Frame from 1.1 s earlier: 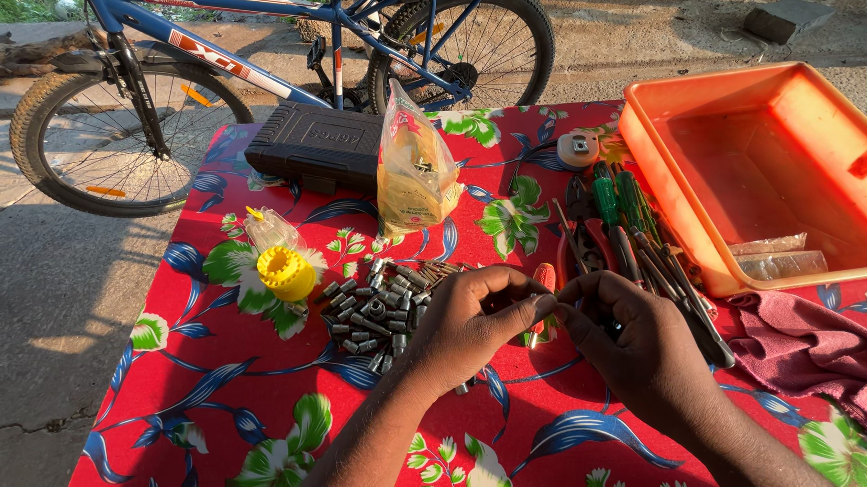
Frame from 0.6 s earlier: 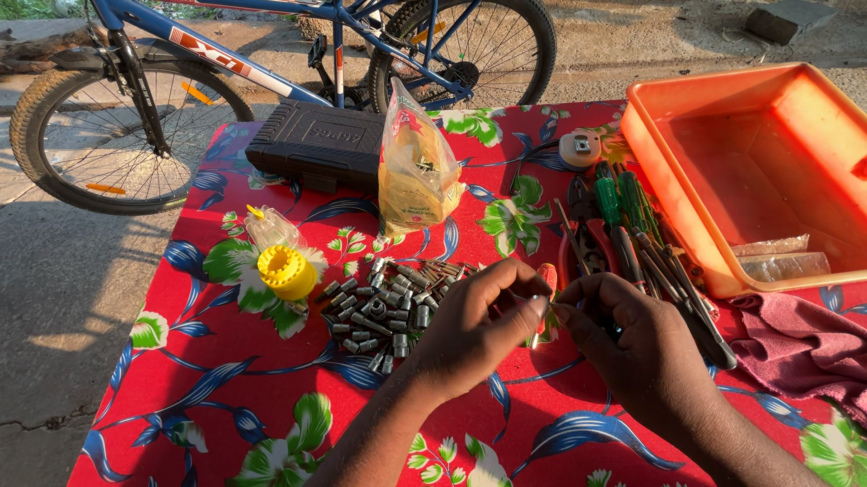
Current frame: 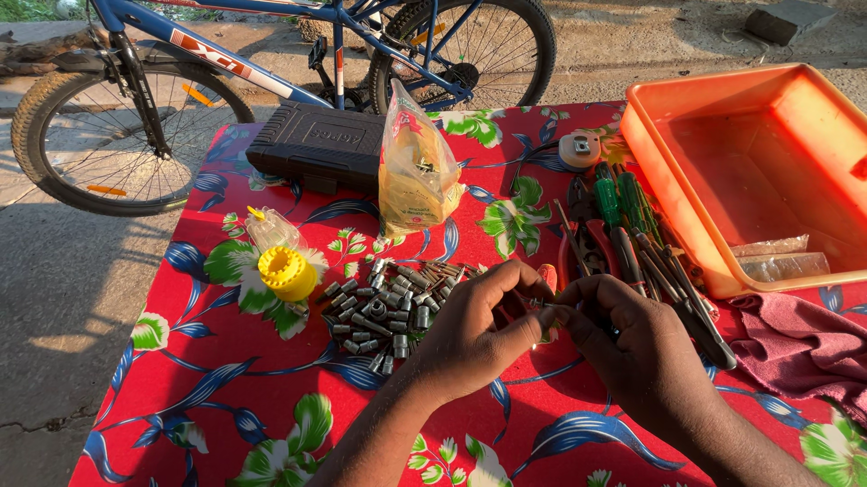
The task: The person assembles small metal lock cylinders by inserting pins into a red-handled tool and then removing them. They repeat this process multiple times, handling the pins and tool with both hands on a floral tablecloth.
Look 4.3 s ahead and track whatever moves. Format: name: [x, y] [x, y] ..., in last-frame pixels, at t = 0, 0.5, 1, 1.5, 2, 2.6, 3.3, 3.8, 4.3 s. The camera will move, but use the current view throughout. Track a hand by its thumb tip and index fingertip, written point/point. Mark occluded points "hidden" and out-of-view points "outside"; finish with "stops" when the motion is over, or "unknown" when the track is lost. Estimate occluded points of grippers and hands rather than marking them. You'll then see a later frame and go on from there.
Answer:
small metal pin: [549, 306] [554, 303] [547, 307] [549, 304] [549, 306] [551, 307] [550, 307] [552, 306] [571, 268]
left hand: [551, 313]/[546, 306] [541, 300]/[546, 293] [540, 283]/[523, 323] [539, 307]/[540, 309] [546, 304]/[539, 305] [542, 294]/[540, 312] [542, 311]/[539, 312] [536, 292]/[534, 307] [540, 301]/[515, 309]
right hand: [564, 317]/[568, 303] [568, 314]/[572, 302] [563, 317]/[571, 305] [558, 315]/[569, 303] [561, 315]/[569, 308] [567, 316]/[572, 305] [566, 315]/[573, 307] [566, 317]/[578, 308] [588, 282]/[597, 272]

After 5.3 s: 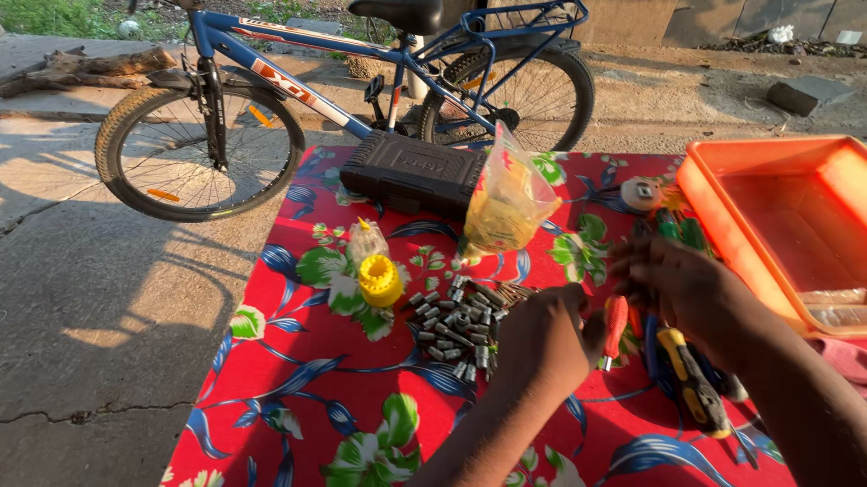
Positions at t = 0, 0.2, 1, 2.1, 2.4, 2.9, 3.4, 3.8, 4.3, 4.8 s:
small metal pin: hidden hidden [607, 317] [596, 312] [594, 318] [603, 318] [581, 251] [544, 191] hidden hidden
left hand: [607, 319]/[580, 315] [599, 312]/[581, 285] [605, 326]/[601, 307] [599, 320]/[601, 301] [595, 325]/[603, 309] [595, 331]/[608, 309] [602, 340]/[589, 335] [598, 327]/[577, 330] [603, 317]/[589, 291] [603, 326]/[594, 311]
right hand: [638, 267]/[614, 261] [627, 311]/[604, 300] [637, 314]/[607, 288] [618, 315]/[605, 311] [608, 323]/[605, 314] [618, 319]/[616, 311] [587, 266]/[593, 249] [558, 202]/[567, 198] [608, 301]/[590, 276] [599, 304]/[579, 277]

